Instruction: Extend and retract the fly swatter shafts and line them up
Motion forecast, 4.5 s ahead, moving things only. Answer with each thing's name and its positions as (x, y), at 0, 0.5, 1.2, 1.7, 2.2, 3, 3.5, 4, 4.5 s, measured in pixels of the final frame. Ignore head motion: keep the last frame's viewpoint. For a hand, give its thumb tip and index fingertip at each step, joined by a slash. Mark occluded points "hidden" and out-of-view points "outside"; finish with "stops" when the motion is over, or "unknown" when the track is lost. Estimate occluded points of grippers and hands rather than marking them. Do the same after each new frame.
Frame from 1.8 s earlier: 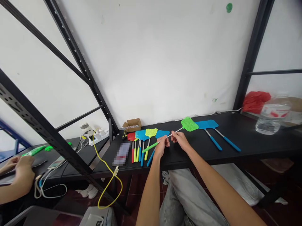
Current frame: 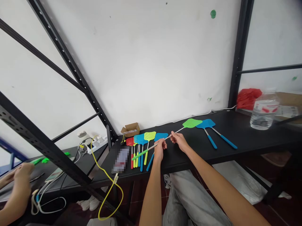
green telescopic fly swatter: (168, 137) (169, 136) (170, 136) (173, 135) (171, 136) (174, 135) (175, 133) (178, 138) (176, 139)
left hand: (164, 138)/(165, 145) (164, 139)/(164, 145) (165, 139)/(166, 146) (162, 140)/(161, 146) (161, 140)/(161, 147) (161, 140)/(160, 147) (156, 142)/(155, 149) (146, 143)/(149, 152) (144, 144)/(147, 152)
right hand: (171, 132)/(170, 138) (175, 130)/(173, 134) (170, 135)/(170, 140) (175, 131)/(174, 134) (174, 131)/(172, 135) (175, 130)/(174, 135) (181, 125)/(179, 130) (185, 131)/(183, 137) (193, 129)/(191, 136)

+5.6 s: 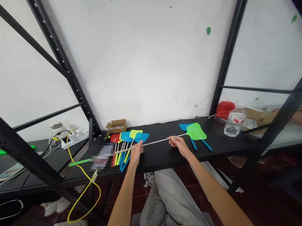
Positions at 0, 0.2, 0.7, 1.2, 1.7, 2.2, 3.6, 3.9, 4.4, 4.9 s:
green telescopic fly swatter: (146, 144) (142, 144) (131, 147) (131, 148) (131, 148) (131, 148) (159, 140) (163, 140) (162, 141) (160, 141)
left hand: (142, 141)/(138, 150) (138, 140)/(135, 149) (143, 142)/(139, 150) (144, 142)/(141, 150) (142, 142)/(138, 149) (142, 142)/(138, 149) (137, 140)/(141, 148) (140, 140)/(141, 149) (129, 142)/(133, 150) (134, 141)/(135, 150)
right hand: (172, 136)/(170, 140) (179, 133)/(175, 135) (176, 134)/(173, 136) (176, 133)/(174, 135) (176, 134)/(174, 136) (175, 135)/(173, 136) (176, 134)/(174, 137) (177, 134)/(174, 136) (191, 132)/(182, 134) (183, 132)/(176, 136)

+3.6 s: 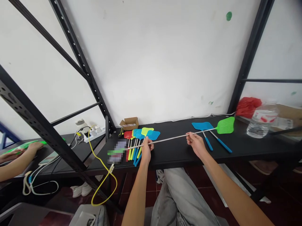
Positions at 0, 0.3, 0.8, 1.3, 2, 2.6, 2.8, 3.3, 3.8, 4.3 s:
green telescopic fly swatter: (171, 138) (175, 138) (174, 139) (172, 139) (172, 142) (171, 141) (166, 141) (163, 141) (161, 140) (166, 141)
left hand: (149, 137)/(152, 145) (151, 137)/(153, 146) (141, 138)/(145, 147) (145, 138)/(146, 146) (142, 139)/(144, 148) (145, 138)/(146, 147) (142, 139)/(145, 147) (145, 139)/(146, 147) (146, 138)/(148, 146) (139, 139)/(145, 148)
right hand: (189, 133)/(186, 135) (190, 132)/(187, 135) (205, 130)/(195, 132) (196, 131)/(188, 134) (204, 131)/(194, 132) (197, 130)/(187, 134) (209, 131)/(196, 132) (200, 131)/(191, 132) (198, 130)/(190, 132) (205, 132)/(198, 134)

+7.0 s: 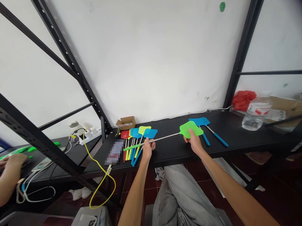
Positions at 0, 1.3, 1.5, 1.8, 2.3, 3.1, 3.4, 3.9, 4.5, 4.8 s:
green telescopic fly swatter: (165, 137) (173, 135) (173, 135) (174, 134) (172, 135) (163, 140) (172, 130) (193, 131) stops
blue telescopic fly swatter: (143, 146) (143, 146) (143, 146) (143, 146) (143, 146) (143, 146) (143, 146) (143, 146) (143, 146) (148, 150)
left hand: (149, 136)/(152, 147) (143, 137)/(146, 147) (144, 137)/(147, 147) (150, 137)/(153, 148) (156, 138)/(157, 148) (168, 149)/(167, 149) (167, 147)/(167, 149) (165, 147)/(166, 149) (156, 145)/(154, 142) (154, 144)/(153, 144)
right hand: (189, 129)/(186, 134) (195, 127)/(191, 132) (196, 127)/(191, 132) (189, 128)/(184, 135) (182, 131)/(178, 138) (167, 146)/(166, 144) (176, 135)/(175, 134) (191, 133)/(191, 130) (181, 140)/(179, 139) (180, 141)/(178, 141)

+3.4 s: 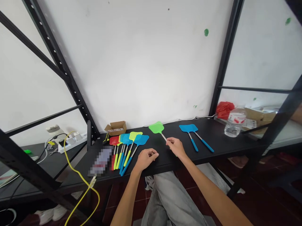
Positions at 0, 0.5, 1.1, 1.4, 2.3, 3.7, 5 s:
green telescopic fly swatter: (163, 136) (183, 137) stops
blue telescopic fly swatter: (133, 153) (133, 153) (134, 153) (139, 157) (153, 136) (150, 125) (155, 120)
left hand: (158, 154)/(158, 156) (157, 153)/(157, 156) (147, 151)/(146, 148) (145, 151)/(144, 151) (158, 133)/(157, 133) (153, 127)/(154, 134) (151, 128)/(156, 127)
right hand: (168, 142)/(166, 141) (182, 139)/(181, 136) (172, 146)/(170, 145) (171, 147)/(169, 147) (157, 131)/(157, 132) (156, 121)/(153, 125) (159, 122)/(160, 123)

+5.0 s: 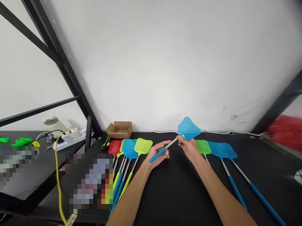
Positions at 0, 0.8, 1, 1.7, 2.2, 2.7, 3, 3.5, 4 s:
blue telescopic fly swatter: (175, 140) (168, 144) (170, 143) (173, 139) (174, 142) (174, 140) (181, 141) (183, 142) (183, 137)
left hand: (166, 145)/(172, 143) (166, 142)/(169, 152) (168, 144)/(170, 151) (155, 140)/(156, 150) (165, 142)/(164, 153) (160, 141)/(159, 149) (162, 141)/(162, 148) (162, 141)/(163, 144) (159, 139)/(162, 143)
right hand: (178, 137)/(180, 138) (172, 140)/(175, 140) (175, 139)/(178, 140) (189, 134)/(191, 135) (169, 143)/(166, 145) (183, 135)/(180, 138) (172, 141)/(169, 142) (172, 140)/(168, 141) (187, 133)/(183, 136)

